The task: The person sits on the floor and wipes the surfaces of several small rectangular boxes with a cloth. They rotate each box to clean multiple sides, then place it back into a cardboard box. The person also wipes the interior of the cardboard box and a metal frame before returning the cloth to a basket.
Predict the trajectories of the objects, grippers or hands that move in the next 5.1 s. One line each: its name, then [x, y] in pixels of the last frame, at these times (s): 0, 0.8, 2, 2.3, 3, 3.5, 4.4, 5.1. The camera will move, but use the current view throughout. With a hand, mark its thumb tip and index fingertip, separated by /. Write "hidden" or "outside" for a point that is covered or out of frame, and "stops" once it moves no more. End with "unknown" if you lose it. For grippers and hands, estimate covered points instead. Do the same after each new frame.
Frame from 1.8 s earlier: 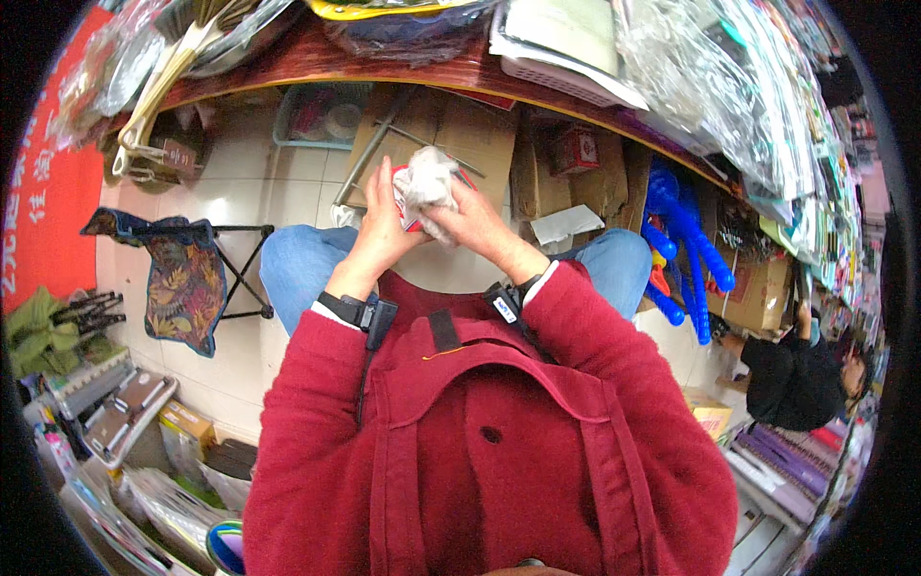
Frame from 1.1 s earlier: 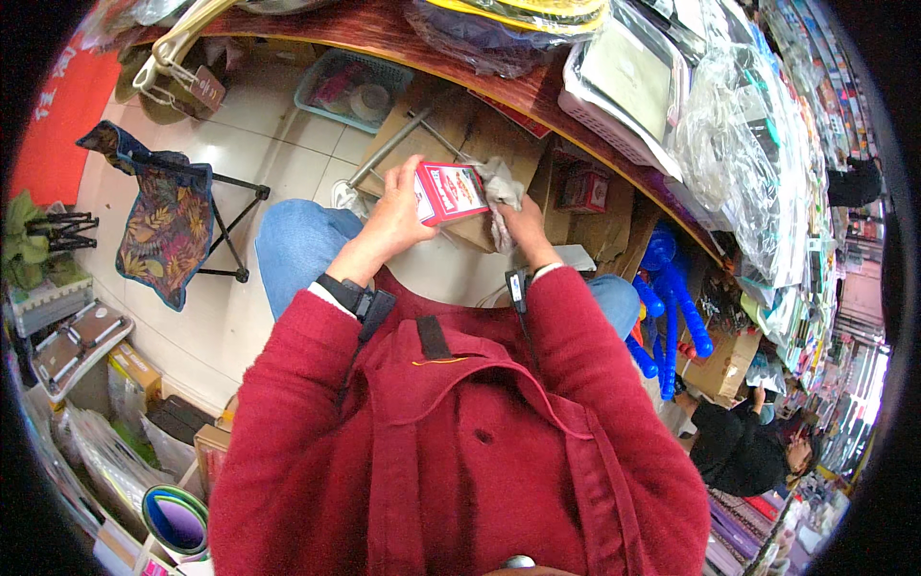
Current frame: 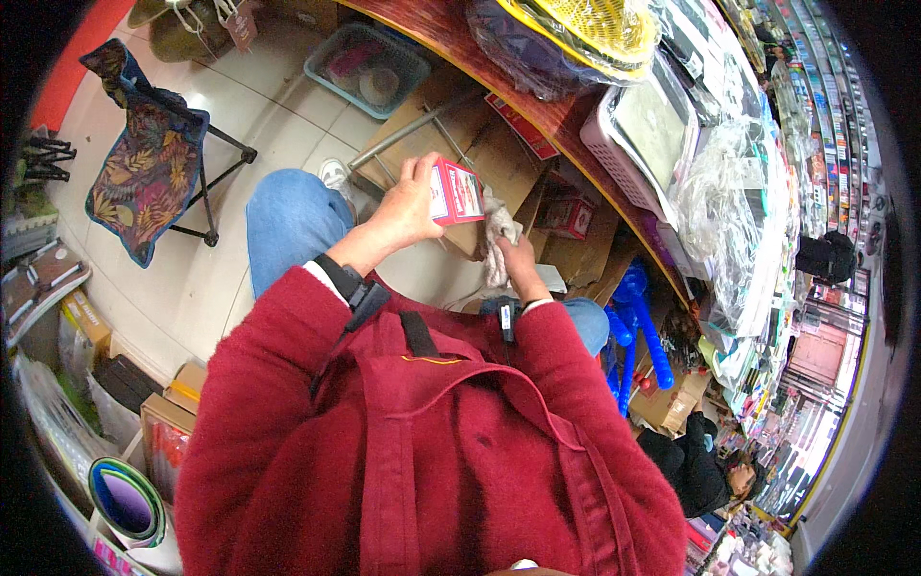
off-white cleaning cloth: [498, 233] [489, 218] [522, 220] [453, 174] [491, 201] [466, 167] [467, 174] [500, 219]
red and white box with car picture: [455, 192] [450, 187] [459, 190] [435, 191] [452, 189] [433, 188] [430, 185] [453, 188]
left hand: [441, 226]/[432, 154] [441, 223]/[436, 142] [436, 208]/[447, 157] [416, 212]/[423, 161] [419, 207]/[429, 161] [424, 206]/[429, 157] [428, 206]/[428, 152] [433, 209]/[430, 155]
right hand: [499, 233]/[501, 229] [484, 229]/[493, 217] [513, 224]/[525, 204] [446, 188]/[456, 162] [491, 206]/[502, 197] [462, 191]/[468, 173] [459, 183]/[467, 167] [497, 216]/[502, 208]

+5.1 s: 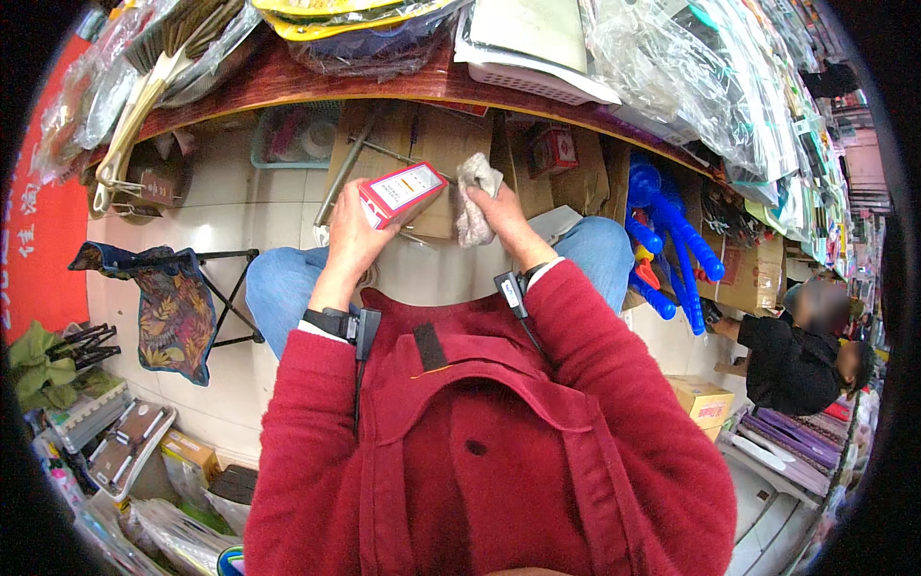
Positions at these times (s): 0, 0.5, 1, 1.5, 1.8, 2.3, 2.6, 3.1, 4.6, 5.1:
off-white cleaning cloth: [476, 193] [500, 180] [495, 145] [515, 167] [505, 158] [513, 166] [504, 172] [450, 186] stops
red and white box with car picture: [401, 194] [394, 200] [405, 196] [388, 194] [415, 210] [422, 210] [405, 194] [417, 210] [392, 221] [395, 223]
left hand: [396, 222]/[364, 180] [376, 200]/[348, 181] [336, 193]/[359, 181] [318, 203]/[351, 188] [344, 212]/[371, 199] [379, 222]/[363, 188] [405, 222]/[368, 183] [423, 232]/[400, 189] [386, 212]/[362, 205] [381, 217]/[359, 212]
right hand: [470, 192]/[475, 182] [500, 172]/[501, 167] [488, 157]/[481, 133] [514, 164]/[504, 152] [491, 170]/[480, 151] [505, 159]/[501, 152] [495, 163]/[494, 151] [438, 196]/[448, 186] [435, 190]/[436, 181] [442, 199]/[450, 185]

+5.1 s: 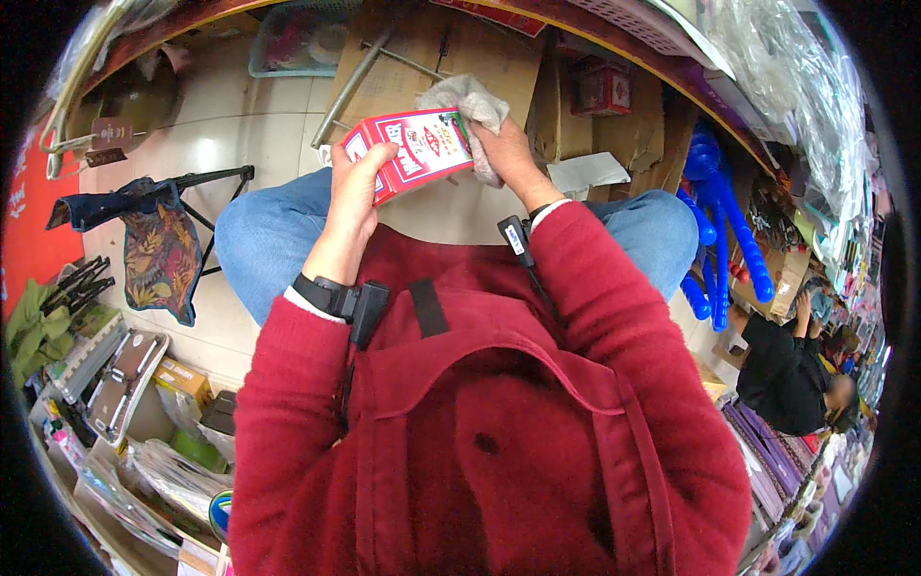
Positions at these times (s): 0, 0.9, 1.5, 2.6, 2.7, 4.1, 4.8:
off-white cleaning cloth: [476, 115] [445, 114] [507, 136] [501, 173] [499, 174] [450, 151] [459, 149]
red and white box with car picture: [410, 150] [409, 195] [437, 165] [415, 128] [414, 126] [390, 111] [507, 113]
left hand: [393, 142]/[366, 133] [444, 189]/[415, 125] [423, 177]/[388, 118] [340, 125]/[372, 109] [338, 123]/[370, 107] [359, 123]/[351, 105] [458, 135]/[435, 100]
right hand: [471, 124]/[481, 109] [429, 137]/[433, 108] [511, 143]/[522, 134] [497, 158]/[495, 152] [485, 173]/[489, 164] [478, 151]/[487, 105] [448, 154]/[506, 82]

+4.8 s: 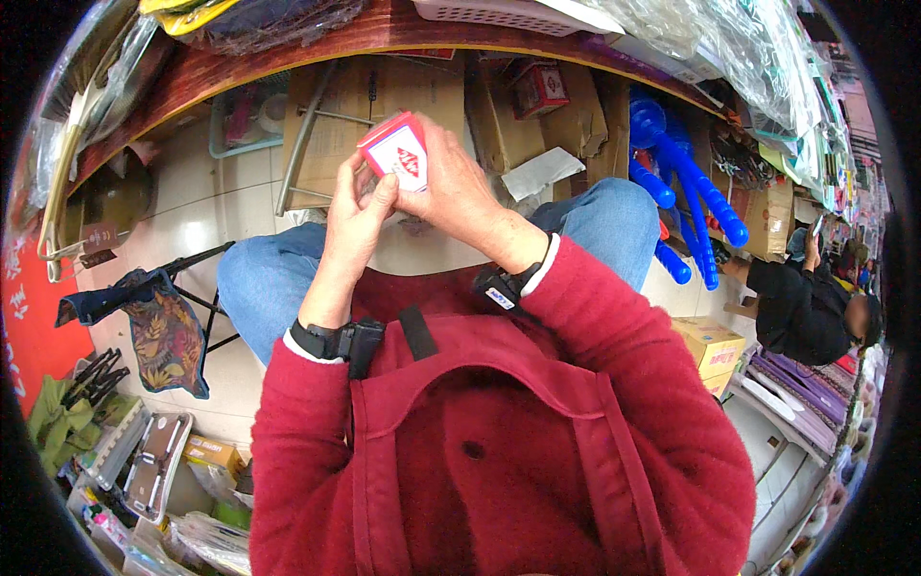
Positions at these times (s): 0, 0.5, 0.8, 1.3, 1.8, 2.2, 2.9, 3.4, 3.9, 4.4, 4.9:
red and white box with car picture: [399, 151] [428, 136] [517, 116] [557, 126] [549, 129] [549, 124] [545, 118] [551, 126] stops
left hand: [390, 177]/[368, 149] [413, 177]/[391, 139] [409, 174]/[383, 141] [412, 185]/[395, 154] [420, 189]/[408, 164] [426, 188]/[413, 165] [424, 198]/[415, 173] [430, 199]/[419, 171] [420, 166]/[417, 124] [292, 127]/[297, 103] [269, 130]/[270, 112]
right hand: [388, 196]/[424, 114] [434, 150]/[475, 83] [564, 110]/[592, 75] [561, 126]/[599, 112] [553, 137]/[581, 129] [551, 134]/[578, 127] [543, 148]/[552, 123] [486, 202]/[486, 188] [439, 163]/[427, 124] [450, 147]/[438, 108] [471, 115]/[478, 80]

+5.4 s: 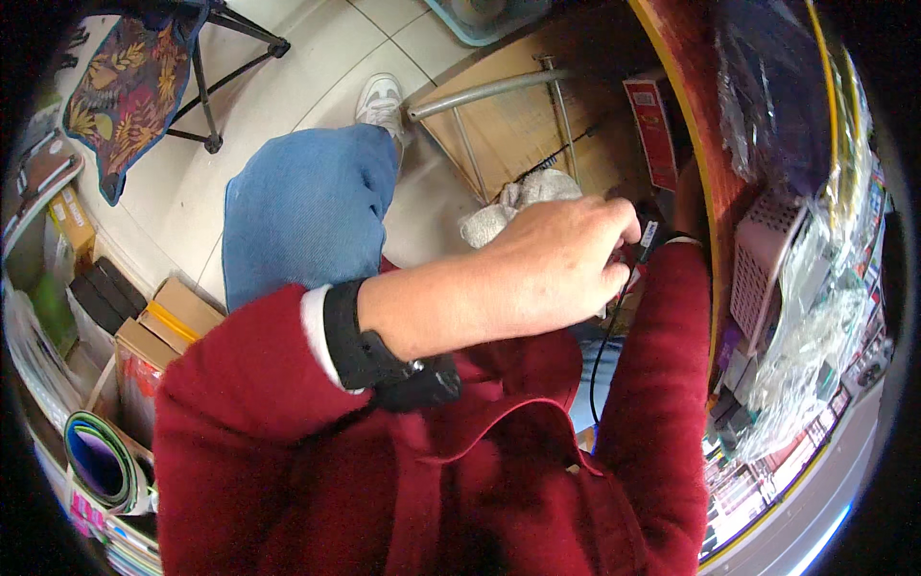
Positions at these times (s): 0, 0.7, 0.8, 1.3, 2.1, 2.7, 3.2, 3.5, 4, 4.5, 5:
off-white cleaning cloth: [521, 204] [521, 204] [521, 204] [521, 204] [521, 204] [521, 204] [519, 208] [513, 190] [584, 233] [522, 197] [558, 199]
red box with multicolored picture: [653, 132] [643, 135] [640, 134] [630, 147] [533, 233] [488, 181] [487, 142] [467, 148] [499, 183] [483, 187] [507, 191]
left hand: [616, 267]/[619, 236] [610, 279]/[614, 246] [609, 276]/[612, 244] [607, 257]/[607, 224] [530, 168]/[520, 179] [468, 180]/[447, 156] [470, 167]/[430, 108] [455, 167]/[416, 115] [490, 186]/[469, 144] [488, 156]/[483, 150] [509, 196]/[471, 160]
right hand: [663, 144]/[689, 139] [659, 148]/[704, 141] [652, 151]/[700, 143] [614, 175]/[664, 166] [530, 305]/[596, 243] [525, 254]/[569, 210] [506, 246]/[553, 199] [495, 220]/[509, 185] [623, 260]/[642, 240] [500, 220]/[538, 177] [564, 200]/[576, 182]

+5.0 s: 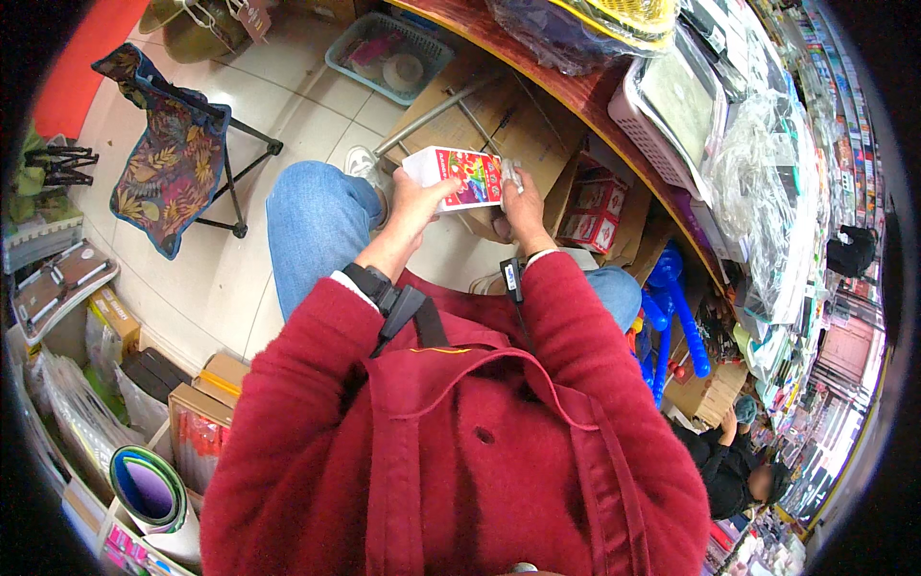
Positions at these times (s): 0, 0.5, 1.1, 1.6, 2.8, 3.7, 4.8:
off-white cleaning cloth: [509, 187] [567, 213] [540, 150] [550, 192] [557, 162] [541, 195] [585, 179]
red box with multicolored picture: [455, 179] [469, 166] [450, 186] [457, 173] [440, 198] [454, 192] [518, 209]
left hand: [454, 178]/[426, 170] [470, 194]/[441, 142] [442, 224]/[424, 165] [446, 214]/[418, 159] [413, 179]/[433, 184] [405, 181]/[423, 184] [468, 173]/[477, 179]
right hand: [507, 180]/[515, 167] [554, 203]/[565, 185] [481, 155]/[478, 140] [506, 183]/[514, 170] [470, 184]/[478, 155] [529, 178]/[528, 176] [572, 188]/[562, 178]

